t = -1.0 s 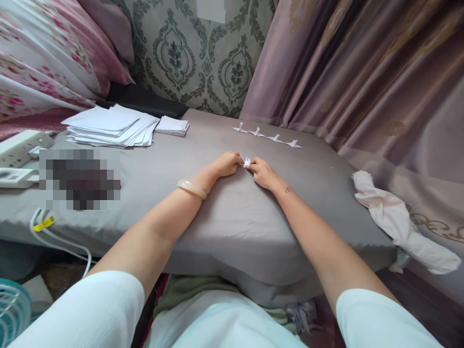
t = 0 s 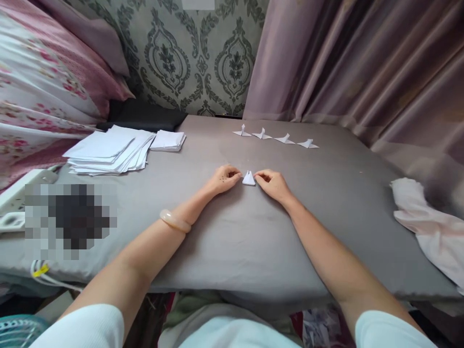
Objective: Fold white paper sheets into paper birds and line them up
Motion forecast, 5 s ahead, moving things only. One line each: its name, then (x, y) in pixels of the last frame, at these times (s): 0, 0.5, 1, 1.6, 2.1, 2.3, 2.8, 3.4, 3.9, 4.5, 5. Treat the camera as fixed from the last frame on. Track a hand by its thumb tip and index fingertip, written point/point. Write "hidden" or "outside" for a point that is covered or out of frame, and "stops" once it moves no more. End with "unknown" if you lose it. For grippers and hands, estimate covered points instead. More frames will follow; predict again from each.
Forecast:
left hand: (239, 176)/(242, 178) (247, 181)/(246, 179) (245, 184)/(246, 177) (248, 183)/(247, 186) (244, 183)/(246, 183) (245, 182)/(246, 183) (246, 182)/(247, 182) (246, 183)/(245, 185) (237, 184)/(246, 176) (242, 182)/(247, 175) (249, 183)/(247, 181)
right hand: (258, 178)/(253, 178) (259, 191)/(247, 190) (259, 187)/(256, 185) (253, 186)/(250, 188) (251, 184)/(251, 186) (251, 184)/(251, 185) (251, 185)/(252, 186) (251, 184)/(252, 185) (263, 182)/(257, 176) (263, 182)/(257, 177) (259, 185)/(254, 183)

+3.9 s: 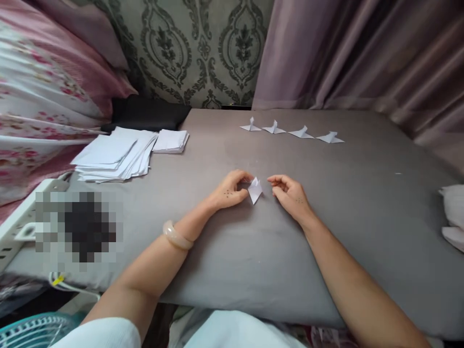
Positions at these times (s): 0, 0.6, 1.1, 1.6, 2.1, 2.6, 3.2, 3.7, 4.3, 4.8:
left hand: (243, 191)/(253, 182) (249, 190)/(255, 182) (257, 191)/(255, 187) (259, 189)/(258, 190) (258, 188)/(258, 190) (260, 189)/(260, 190) stops
right hand: (273, 189)/(267, 182) (274, 189)/(267, 183) (269, 193)/(263, 191) (267, 191)/(261, 191) (260, 184)/(260, 190) (260, 186)/(261, 192) (261, 187)/(264, 192) (262, 187)/(266, 192) (267, 188)/(260, 186) (266, 188)/(260, 189)

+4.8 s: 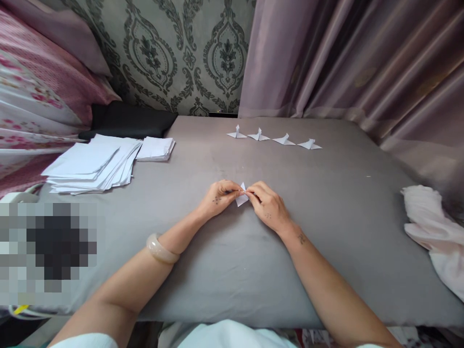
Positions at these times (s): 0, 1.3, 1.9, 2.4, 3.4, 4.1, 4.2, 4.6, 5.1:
white folded paper bird: (242, 194) (237, 188) (236, 182) (234, 180) (235, 194) stops
left hand: (245, 193)/(244, 195) (234, 191)/(229, 195) (225, 191)/(230, 189) (223, 187)/(223, 178) (237, 195)/(235, 192) (235, 192)/(236, 196) stops
right hand: (249, 194)/(244, 195) (256, 191)/(251, 183) (257, 191)/(251, 185) (254, 191)/(250, 187) (240, 194)/(239, 194) (239, 194)/(238, 196) (237, 191)/(238, 196) (240, 191)/(238, 195) (238, 189)/(242, 196)

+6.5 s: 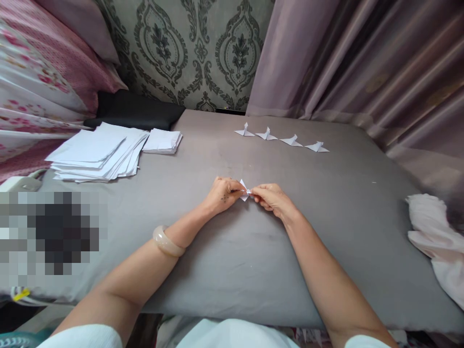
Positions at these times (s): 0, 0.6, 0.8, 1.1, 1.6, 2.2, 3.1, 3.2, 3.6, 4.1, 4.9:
white folded paper bird: (245, 191) (243, 191) (242, 190) (228, 176) (225, 175) (217, 138) (225, 127) stops
left hand: (244, 191)/(247, 196) (242, 189)/(247, 193) (239, 185)/(244, 188) (225, 174)/(226, 171) (221, 177)/(219, 177) (215, 139)/(213, 141) (224, 129)/(221, 132) (225, 129)/(221, 132) (220, 136)/(215, 136) (167, 145)/(167, 147) (163, 142)/(155, 132)
right hand: (250, 193)/(254, 197) (248, 192)/(246, 191) (248, 188)/(247, 186) (251, 186)/(249, 182) (252, 188)/(249, 184) (251, 188)/(246, 187) stops

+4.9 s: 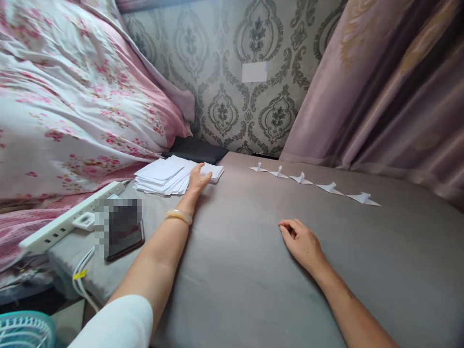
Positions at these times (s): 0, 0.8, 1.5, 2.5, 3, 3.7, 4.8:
small white paper sheet: (212, 170) (212, 170) (230, 168) (286, 221) (290, 236) (299, 240) (297, 239)
left hand: (209, 172)/(205, 165) (213, 171)/(208, 169) (228, 165)/(228, 164) (282, 218)/(283, 213) (279, 229)/(277, 222) (283, 246)/(282, 248) (277, 237)/(286, 231)
right hand: (284, 227)/(278, 227) (282, 227)/(278, 227) (282, 223)/(282, 222) (297, 227)/(303, 219) (308, 247)/(300, 238) (309, 252)/(309, 263) (314, 249)/(322, 261)

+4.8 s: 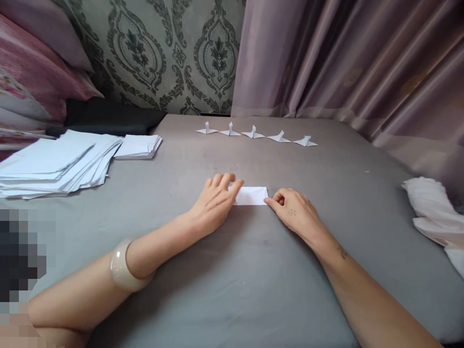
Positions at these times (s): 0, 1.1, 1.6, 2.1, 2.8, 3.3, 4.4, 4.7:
small white paper sheet: (251, 195) (246, 188) (254, 187) (261, 188) (249, 202) (258, 198) (252, 195) (251, 192)
left hand: (232, 199)/(240, 190) (242, 190)/(237, 187) (250, 192)/(251, 186) (255, 198)/(260, 188) (254, 192)/(252, 199) (259, 202)/(251, 202) (245, 193)/(243, 181) (237, 199)/(245, 191)
right hand: (267, 199)/(275, 207) (261, 202)/(254, 183) (255, 198)/(254, 198) (262, 192)/(260, 195) (252, 199)/(256, 187) (260, 192)/(260, 190) (260, 194)/(260, 184) (260, 203)/(253, 192)

